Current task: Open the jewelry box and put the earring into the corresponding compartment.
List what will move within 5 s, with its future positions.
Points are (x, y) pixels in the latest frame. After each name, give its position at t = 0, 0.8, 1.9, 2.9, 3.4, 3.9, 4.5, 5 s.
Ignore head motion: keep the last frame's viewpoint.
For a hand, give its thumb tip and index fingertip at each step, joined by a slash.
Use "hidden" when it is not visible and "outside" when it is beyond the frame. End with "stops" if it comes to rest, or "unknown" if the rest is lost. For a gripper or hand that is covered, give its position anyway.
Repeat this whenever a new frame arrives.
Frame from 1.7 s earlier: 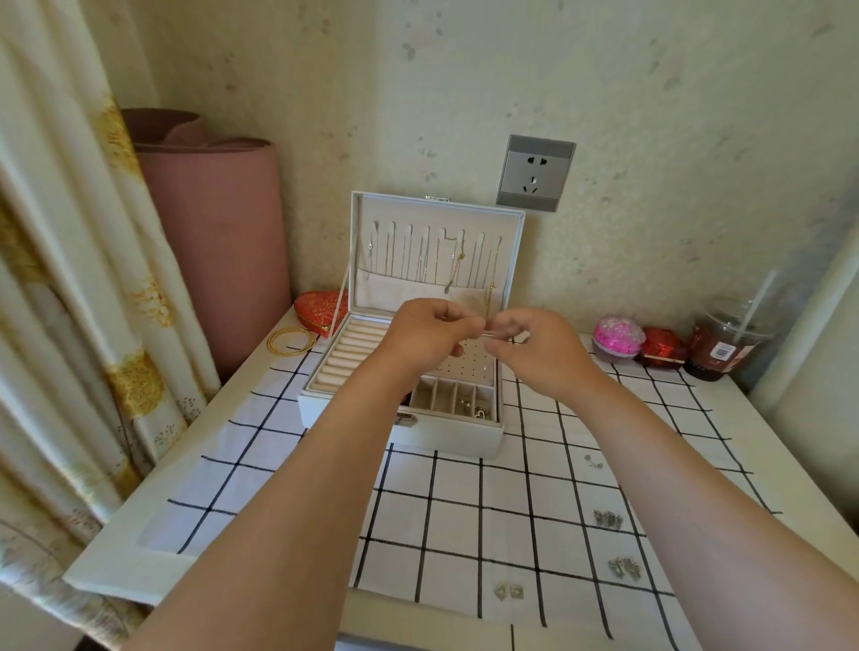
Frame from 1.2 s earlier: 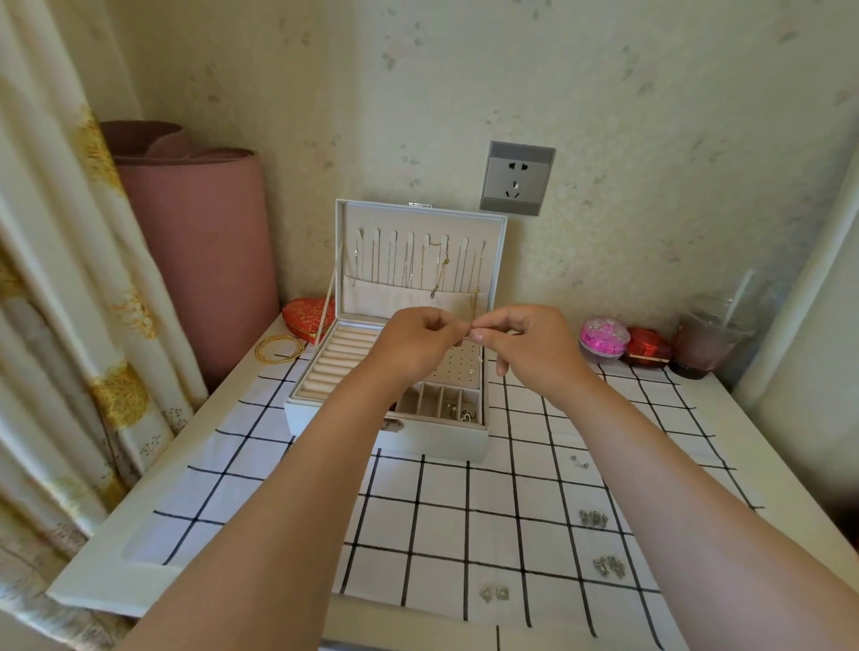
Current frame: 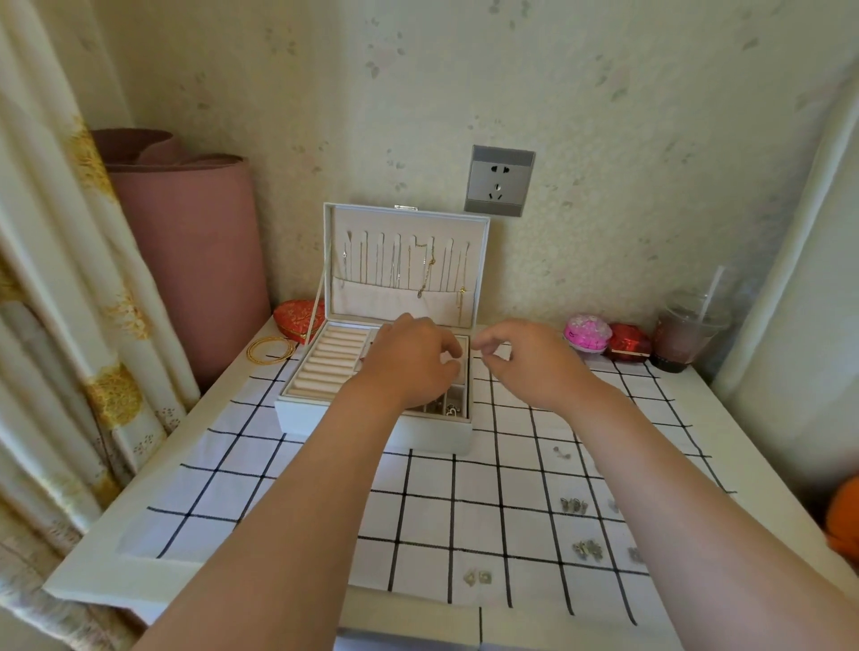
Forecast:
pair of small silver stud earrings: (561, 452) (571, 455) (459, 319) (443, 356) (437, 334) (434, 316) (443, 366) (438, 371)
left hand: (461, 357)/(463, 349) (563, 449)/(562, 446) (455, 315)/(459, 316) (425, 320)/(428, 328) (429, 315)/(433, 325) (438, 305)/(446, 313) (430, 362)/(436, 361) (434, 368)/(439, 361)
right hand: (484, 356)/(468, 347) (566, 462)/(565, 452) (461, 315)/(458, 316) (449, 357)/(446, 366) (440, 340)/(437, 344) (436, 313)/(437, 304) (444, 365)/(440, 370) (443, 370)/(437, 374)

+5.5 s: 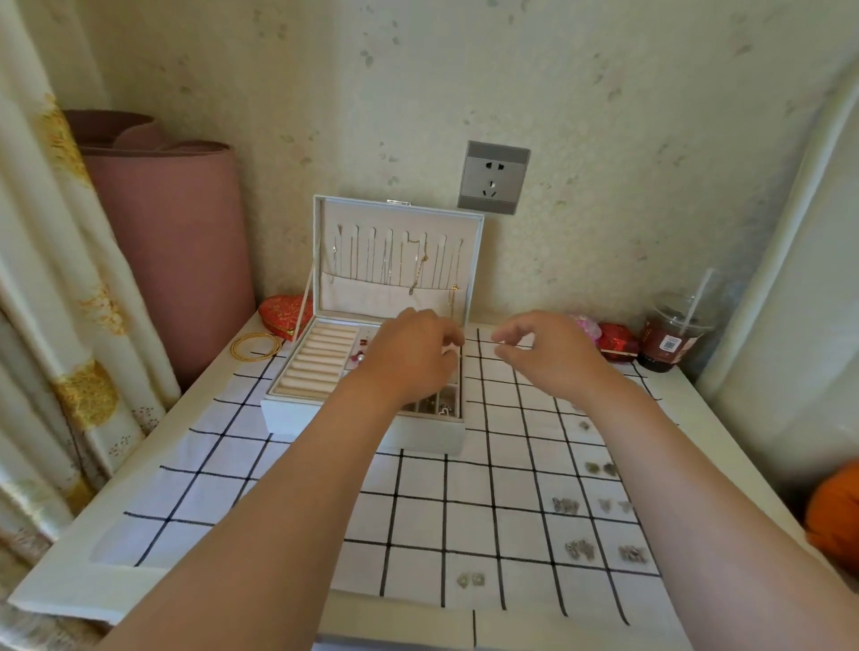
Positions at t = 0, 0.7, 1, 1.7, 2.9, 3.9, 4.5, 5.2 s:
pair of tiny stud earrings: hidden hidden hidden (558, 418) (435, 346) (421, 309) (430, 345) (422, 365)
left hand: (454, 346)/(463, 335) (568, 421)/(573, 396) (562, 407)/(566, 379) (554, 420)/(551, 415) (412, 324)/(415, 322) (420, 302)/(413, 305) (407, 336)/(418, 334) (401, 370)/(423, 359)
right hand: (495, 345)/(490, 341) (590, 405)/(572, 401) (577, 406)/(562, 406) (567, 426)/(555, 419) (439, 352)/(432, 348) (418, 321)/(417, 302) (431, 348)/(426, 352) (430, 368)/(422, 375)

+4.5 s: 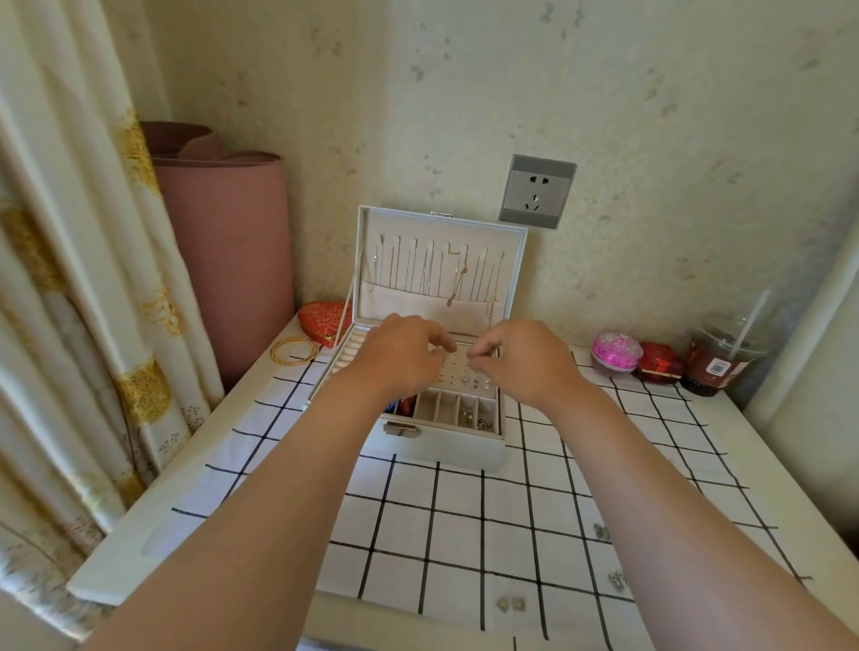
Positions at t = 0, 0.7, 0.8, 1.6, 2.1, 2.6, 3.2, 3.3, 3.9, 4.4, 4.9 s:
pair of tiny stud earrings: (468, 358) (459, 378) (459, 378) (466, 381) (471, 383) (471, 383) (471, 383) (471, 383) hidden hidden hidden
pair of small pale stud earrings: (621, 448) (621, 448) (621, 448) (621, 448) (611, 441) (615, 400) (603, 423) (599, 411) (522, 338) (449, 331) (454, 359)
left hand: (446, 349)/(457, 346) (439, 382)/(460, 372) (440, 381)/(460, 370) (562, 403)/(577, 394) (609, 448)/(617, 434) (632, 410)/(627, 400) (597, 416)/(609, 420) (597, 406)/(605, 413) (521, 333)/(522, 344) (447, 322)/(450, 335) (423, 318)/(426, 325)
right hand: (470, 361)/(465, 365) (467, 382)/(459, 388) (470, 382)/(458, 387) (628, 408)/(603, 403) (623, 448)/(614, 445) (627, 403)/(621, 403) (612, 434)/(610, 437) (605, 414)/(606, 422) (526, 343)/(528, 328) (453, 331)/(454, 330) (451, 354)/(453, 361)

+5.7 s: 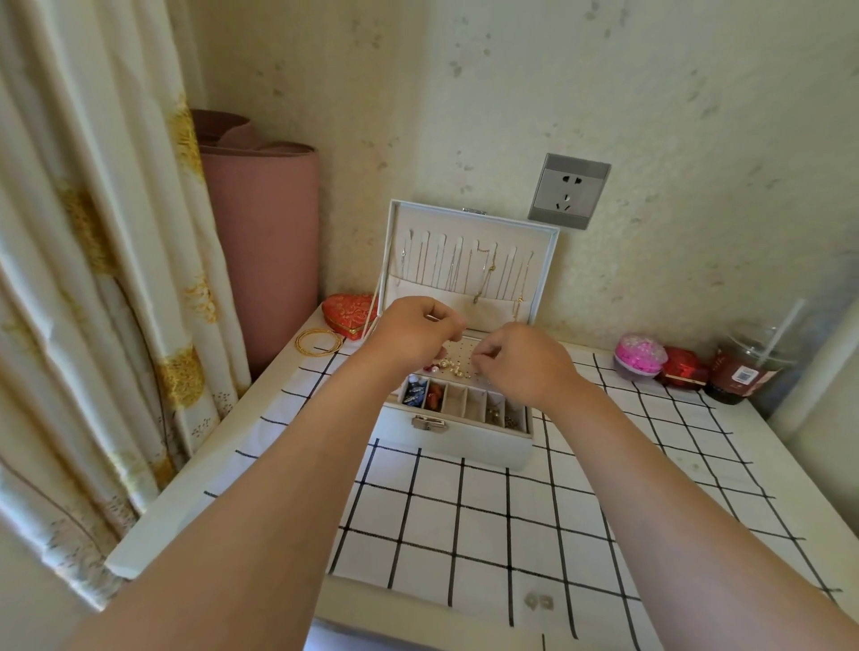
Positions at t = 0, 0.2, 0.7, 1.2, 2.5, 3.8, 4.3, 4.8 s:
pair of small pale stud earrings: (472, 360) (471, 318) (477, 319) (475, 375) hidden hidden hidden hidden
pair of square earrings: (538, 601) (538, 601) (538, 601) (538, 601) (533, 595) (514, 347) (453, 297) (449, 346)
left hand: (462, 315)/(461, 323) (467, 311)/(469, 319) (474, 316)/(474, 328) (461, 373)/(469, 354) (541, 604)/(524, 577) (511, 347)/(516, 354) (452, 300)/(456, 300) (444, 304)/(437, 307)
right hand: (479, 359)/(479, 374) (470, 325)/(465, 308) (482, 323)/(478, 314) (475, 372)/(474, 375) (551, 631)/(539, 606) (515, 353)/(508, 318) (457, 302)/(453, 297) (445, 347)/(444, 347)

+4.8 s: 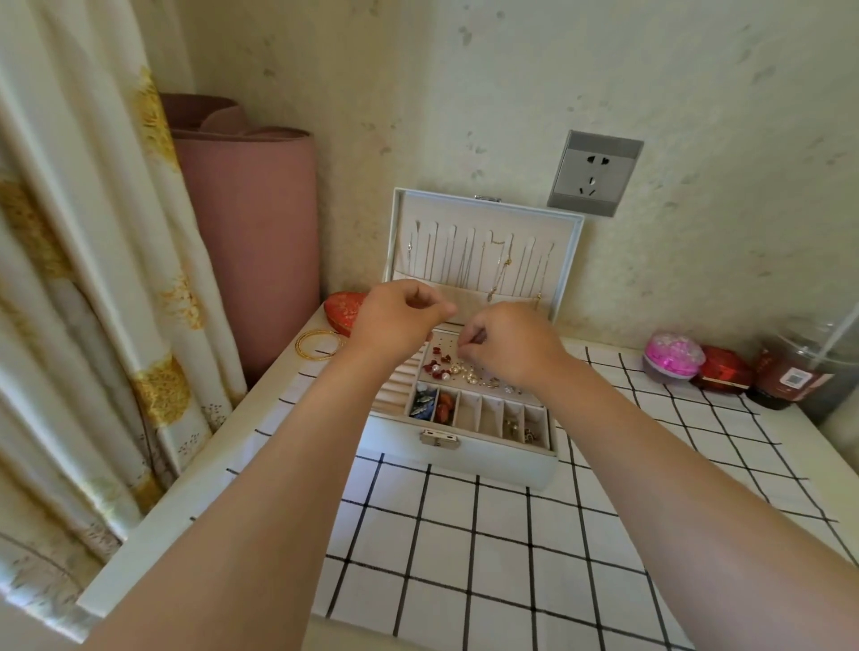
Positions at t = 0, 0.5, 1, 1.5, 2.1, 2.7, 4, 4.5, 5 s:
pair of square earrings: (460, 349) (459, 334) (467, 301) (477, 351) (468, 359) (475, 362) hidden hidden hidden
pair of silver dangling earrings: hidden hidden hidden hidden hidden hidden outside outside (847, 616)
left hand: (454, 304)/(446, 307) (440, 302)/(441, 308) (464, 288)/(469, 295) (451, 339)/(462, 329) (455, 358)/(464, 348) (463, 359)/(472, 342) (665, 562)/(666, 563) (801, 619)/(803, 606) outside/(853, 650)
right hand: (457, 350)/(455, 351) (461, 336)/(456, 344) (468, 299)/(471, 290) (474, 354)/(473, 355) (474, 359)/(473, 367) (502, 349)/(476, 354) (692, 588)/(687, 574) (852, 639)/(812, 609) (847, 592)/(816, 593)

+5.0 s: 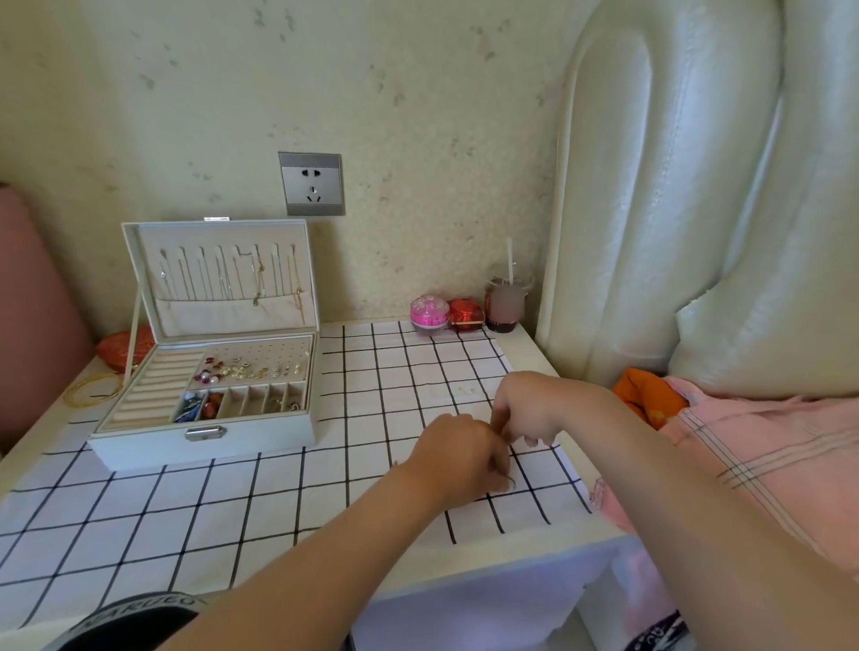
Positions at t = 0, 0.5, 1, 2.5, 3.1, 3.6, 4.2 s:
pair of silver dangling earrings: (506, 450) (390, 368) (244, 374) (249, 398) stops
left hand: (513, 474)/(509, 469) (385, 377)/(388, 374) (233, 360)/(243, 355) (236, 401)/(245, 399) (294, 365)/(305, 363) (452, 415)/(459, 410) (498, 425)/(491, 427)
right hand: (511, 436)/(496, 444) (394, 355)/(383, 359) (264, 383)/(249, 385) (260, 383)/(259, 399) (324, 363)/(303, 370) (498, 426)/(475, 423) (499, 439)/(500, 431)

